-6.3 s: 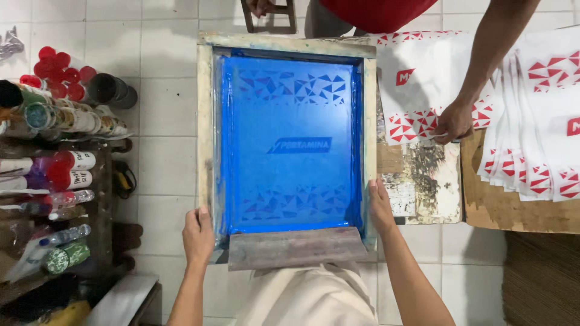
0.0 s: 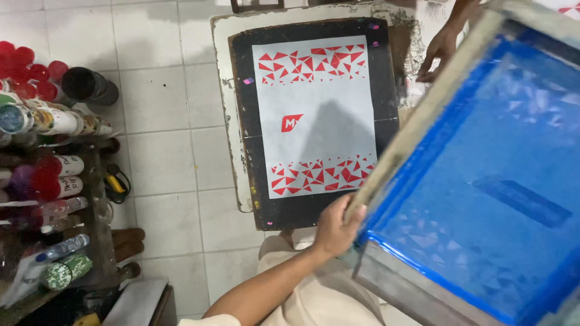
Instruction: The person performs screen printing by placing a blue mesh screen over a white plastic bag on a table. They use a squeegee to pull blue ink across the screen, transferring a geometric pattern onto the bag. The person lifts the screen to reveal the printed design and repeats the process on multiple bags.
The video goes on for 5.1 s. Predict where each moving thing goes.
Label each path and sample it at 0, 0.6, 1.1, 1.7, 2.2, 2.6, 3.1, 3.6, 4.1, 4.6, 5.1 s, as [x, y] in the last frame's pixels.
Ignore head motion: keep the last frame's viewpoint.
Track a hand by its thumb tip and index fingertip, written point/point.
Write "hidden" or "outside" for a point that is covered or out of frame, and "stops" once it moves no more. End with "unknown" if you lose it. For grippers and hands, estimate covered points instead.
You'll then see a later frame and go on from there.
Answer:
wooden frame with blue mesh screen: [507, 186] [320, 130] [318, 123] stops
wooden squeegee: [424, 295] [337, 233] [334, 225] [332, 222] [331, 222] [328, 219] stops
left hand: [362, 212]/[362, 204] [237, 206]/[244, 207] [238, 199]/[241, 198] [238, 195]/[240, 194] [237, 195]/[238, 195] [237, 192]/[243, 197] [237, 191]/[241, 191] [237, 190]/[241, 194] [238, 189]/[242, 189] stops

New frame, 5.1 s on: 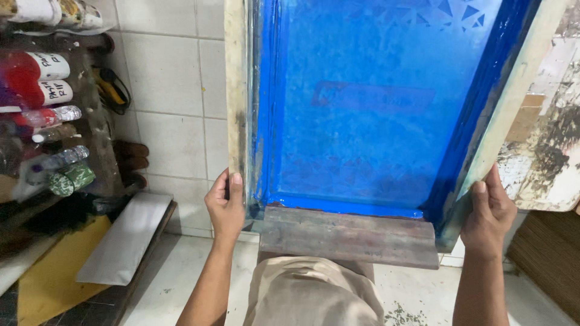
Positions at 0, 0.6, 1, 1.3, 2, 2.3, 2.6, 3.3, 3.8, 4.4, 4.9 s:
wooden squeegee: [350, 237] [349, 237] [349, 238] [348, 237] [349, 237] [349, 237] [349, 237] [370, 213] [394, 82] [402, 16] outside
right hand: [480, 189]/[494, 167] [480, 188]/[494, 166] [482, 190]/[495, 170] [481, 190]/[494, 171] [481, 187]/[495, 165] [477, 190]/[490, 170] [458, 211]/[476, 199] [360, 226]/[366, 222] [388, 100]/[392, 90] [408, 16]/[388, 9] [425, 20]/[411, 16]

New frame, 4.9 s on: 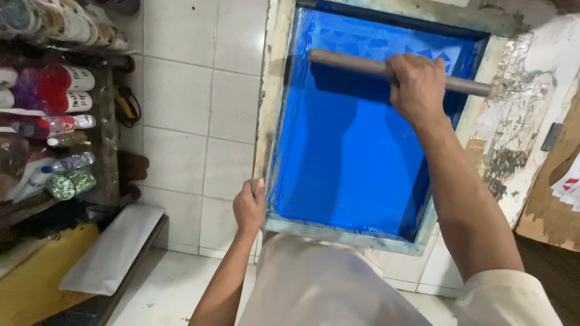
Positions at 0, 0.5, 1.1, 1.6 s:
wooden frame with blue mesh screen: [370, 129] [363, 133] [363, 124] [384, 142]
wooden squeegee: [400, 73] [359, 203] [335, 240] [373, 276]
left hand: [262, 188]/[258, 190] [262, 184]/[257, 188] [262, 185]/[257, 188] [268, 231]/[266, 235]
right hand: [404, 86]/[395, 83] [358, 208]/[351, 200] [364, 247]/[378, 228] [471, 207]/[457, 179]

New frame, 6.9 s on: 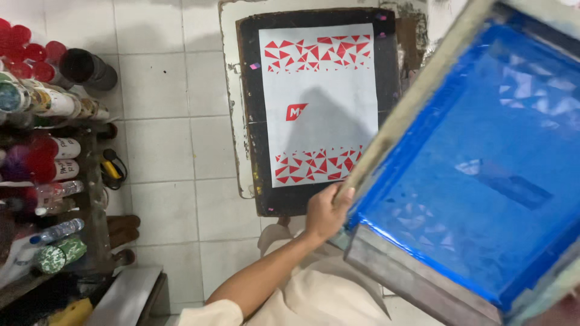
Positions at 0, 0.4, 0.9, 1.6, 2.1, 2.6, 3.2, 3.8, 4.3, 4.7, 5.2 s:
wooden frame with blue mesh screen: [494, 177] [342, 117] [326, 110] [325, 112] [326, 110] [323, 112] stops
wooden squeegee: [419, 281] [349, 225] [343, 210] [340, 207] [337, 203] [334, 203] stops
left hand: [353, 197]/[350, 193] [248, 190]/[254, 198] [244, 186]/[249, 202] [242, 187]/[247, 202] [243, 183]/[246, 199] [244, 179]/[243, 199] [245, 178]/[244, 197] [244, 177]/[243, 195] [245, 178]/[244, 197] [247, 176]/[244, 197] [243, 180]/[244, 197]
right hand: [571, 287]/[561, 277] [435, 173]/[438, 155] [419, 160]/[421, 146] [415, 159]/[415, 146] [410, 156]/[411, 141] stops

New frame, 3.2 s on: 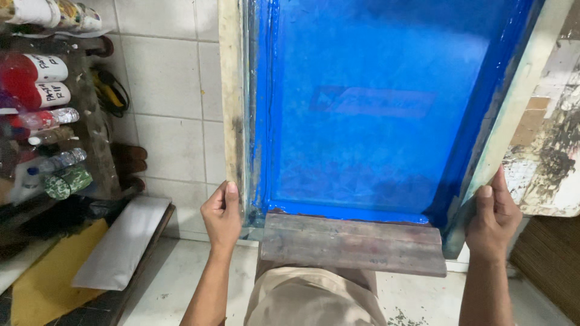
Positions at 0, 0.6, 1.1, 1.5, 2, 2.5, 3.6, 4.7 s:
wooden frame with blue mesh screen: [370, 98] [369, 98] [373, 99] [372, 99] [369, 98] [372, 96] [372, 92] [368, 116]
wooden squeegee: [353, 245] [353, 243] [356, 243] [356, 243] [353, 242] [350, 241] [356, 243] [372, 231]
left hand: [233, 190]/[230, 215] [232, 189]/[229, 213] [233, 188]/[230, 214] [235, 188]/[229, 215] [231, 189]/[232, 211] [234, 189]/[231, 212] [233, 187]/[235, 205] [283, 258]/[228, 199]
right hand: [487, 193]/[501, 172] [486, 191]/[502, 169] [487, 193]/[501, 173] [487, 193]/[502, 173] [487, 192]/[500, 173] [488, 190]/[501, 171] [485, 192]/[498, 172] [364, 247]/[368, 242]

